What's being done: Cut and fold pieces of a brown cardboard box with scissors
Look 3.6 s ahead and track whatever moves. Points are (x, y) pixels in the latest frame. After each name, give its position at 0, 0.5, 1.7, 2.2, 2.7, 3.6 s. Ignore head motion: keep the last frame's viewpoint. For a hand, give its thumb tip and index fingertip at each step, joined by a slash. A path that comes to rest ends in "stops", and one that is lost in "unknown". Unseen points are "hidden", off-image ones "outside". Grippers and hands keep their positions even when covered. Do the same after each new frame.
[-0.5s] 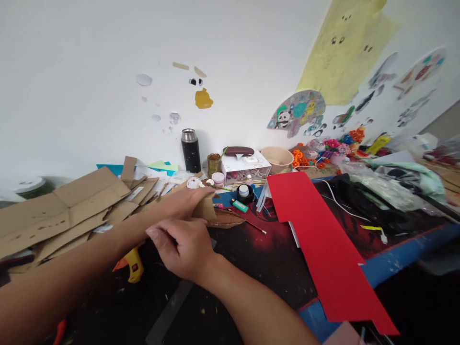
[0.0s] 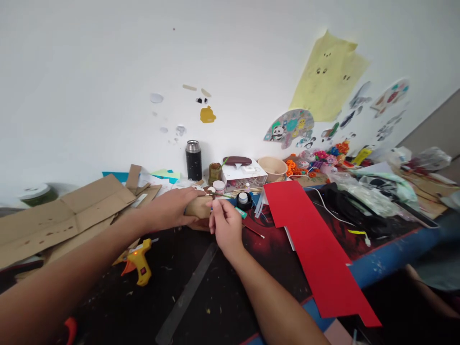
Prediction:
small folded cardboard piece: (199, 207) (201, 216) (216, 222) (217, 222) (211, 222) (151, 182)
left hand: (195, 217)/(206, 197) (201, 224)/(209, 201) (214, 208)/(215, 201) (208, 214)/(211, 202) (209, 229)/(215, 199) (159, 184)/(151, 172)
right hand: (214, 199)/(205, 206) (222, 218)/(224, 201) (218, 221)/(220, 206) (220, 221)/(219, 207) (214, 222)/(214, 209) (207, 246)/(204, 246)

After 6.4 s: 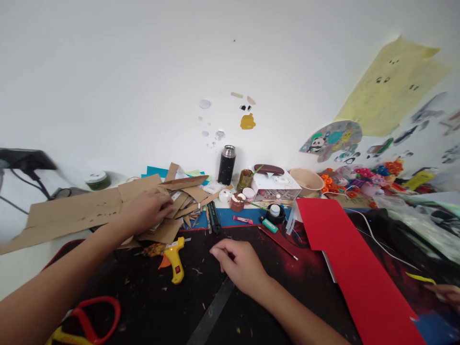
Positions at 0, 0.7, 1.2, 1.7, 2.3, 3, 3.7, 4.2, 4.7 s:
rectangular cardboard strip: hidden (180, 189) (184, 191) (211, 210) (152, 163) (164, 200) (183, 204) stops
left hand: (173, 207)/(170, 209) (169, 200)/(171, 203) (164, 187)/(163, 182) (196, 208)/(194, 200) (143, 179)/(142, 176) (150, 192)/(152, 192) (167, 201)/(170, 193) (167, 207)/(172, 199) (122, 195)/(124, 194)
right hand: (213, 248)/(210, 257) (207, 225)/(203, 228) (207, 222)/(204, 227) (222, 208)/(219, 217) (224, 207)/(219, 215) (218, 212)/(213, 220) (210, 222)/(207, 231) (206, 226)/(205, 235) (205, 228)/(204, 237)

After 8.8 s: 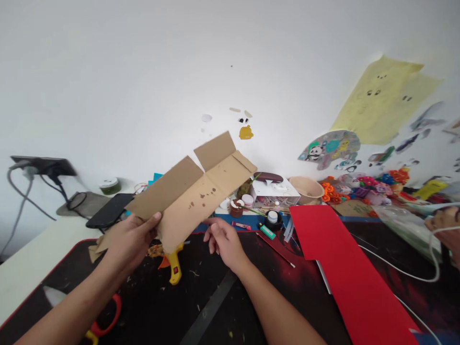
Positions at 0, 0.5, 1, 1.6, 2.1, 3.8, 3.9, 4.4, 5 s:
large flattened cardboard box with stains: (193, 192) (201, 207) (203, 206) (204, 206) (200, 201) hidden (169, 177) (126, 161) (87, 153)
left hand: (167, 213)/(161, 204) (181, 227)/(181, 215) (188, 242)/(185, 225) (186, 235)/(182, 217) (183, 233)/(179, 218) unknown
right hand: (212, 222)/(204, 227) (222, 212)/(222, 222) (225, 210)/(226, 223) (224, 210)/(224, 223) (218, 214)/(224, 231) (218, 215)/(216, 228) (219, 214)/(214, 226) (216, 225)/(214, 237) (233, 251)/(233, 262)

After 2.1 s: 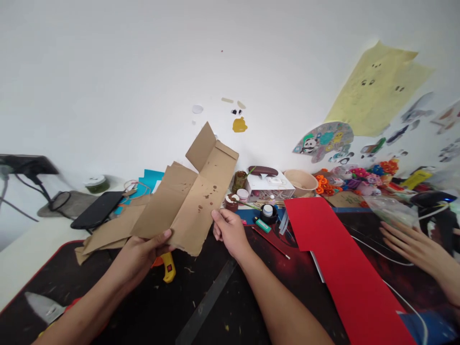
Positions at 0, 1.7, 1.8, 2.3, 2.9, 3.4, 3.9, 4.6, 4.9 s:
large flattened cardboard box with stains: (192, 196) hidden (157, 173) (107, 156) (60, 147) (24, 130) (44, 138) (22, 118) (134, 161)
scissors with red and yellow handles: (63, 316) (63, 316) (63, 316) (63, 316) (63, 316) (51, 334) (62, 320) (136, 258) (175, 226)
right hand: (211, 209)/(218, 226) (211, 210)/(209, 224) (212, 209)/(207, 222) (210, 220)/(208, 233) (227, 246)/(228, 257) outside/(97, 315) outside (130, 272)/(152, 253) (172, 229)/(185, 224)

